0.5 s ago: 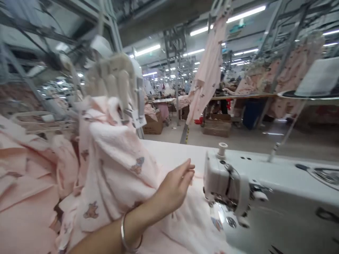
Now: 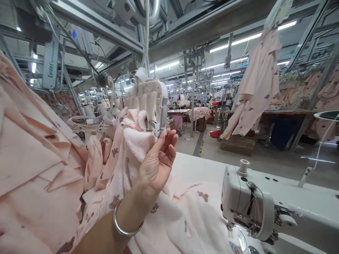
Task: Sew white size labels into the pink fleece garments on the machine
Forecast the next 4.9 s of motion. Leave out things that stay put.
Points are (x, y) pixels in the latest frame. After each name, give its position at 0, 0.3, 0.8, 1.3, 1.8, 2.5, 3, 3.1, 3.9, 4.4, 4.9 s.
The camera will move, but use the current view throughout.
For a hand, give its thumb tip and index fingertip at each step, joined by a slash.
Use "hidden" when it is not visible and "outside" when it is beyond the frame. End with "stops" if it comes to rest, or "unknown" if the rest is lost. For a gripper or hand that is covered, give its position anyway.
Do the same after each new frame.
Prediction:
pink fleece garment with bear print: (151, 201) (151, 201) (151, 201) (151, 201) (163, 194) (164, 198) (165, 198) (164, 198) (164, 197) (166, 193) (167, 185)
white size label: (162, 133) (185, 156) outside (220, 232) (221, 227) outside outside outside outside outside (229, 236)
left hand: (163, 135)/(167, 130) (188, 169)/(189, 171) outside (221, 232)/(217, 236) (217, 231)/(216, 232) (229, 250)/(223, 253) (228, 249)/outside (228, 250)/(224, 253) outside outside outside/(226, 246)

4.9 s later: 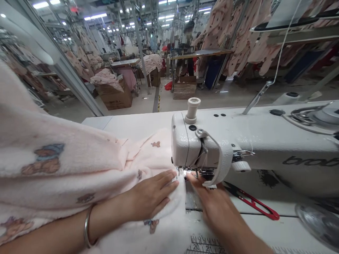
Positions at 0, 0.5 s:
right hand: (203, 189)/(187, 179) (204, 196)/(183, 179)

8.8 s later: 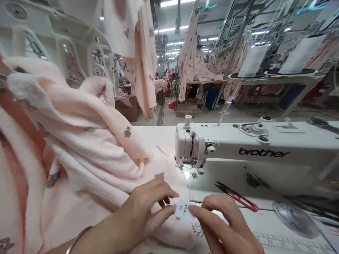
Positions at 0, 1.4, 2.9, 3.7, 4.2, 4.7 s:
pink fleece garment with bear print: (95, 166) (100, 166) (110, 168) (109, 165) (112, 165) (112, 162)
white size label: (184, 211) (177, 172) (181, 183) (182, 183) (182, 185) (182, 175)
left hand: (174, 213)/(179, 202) (175, 179)/(175, 182) (178, 180)/(177, 183) (170, 200)/(182, 187) (168, 200)/(182, 188) (167, 190)/(181, 181)
right hand: (207, 216)/(194, 211) (185, 222)/(180, 208) (185, 204)/(186, 187) (186, 202)/(185, 186) (190, 195)/(186, 186) (199, 183)/(187, 175)

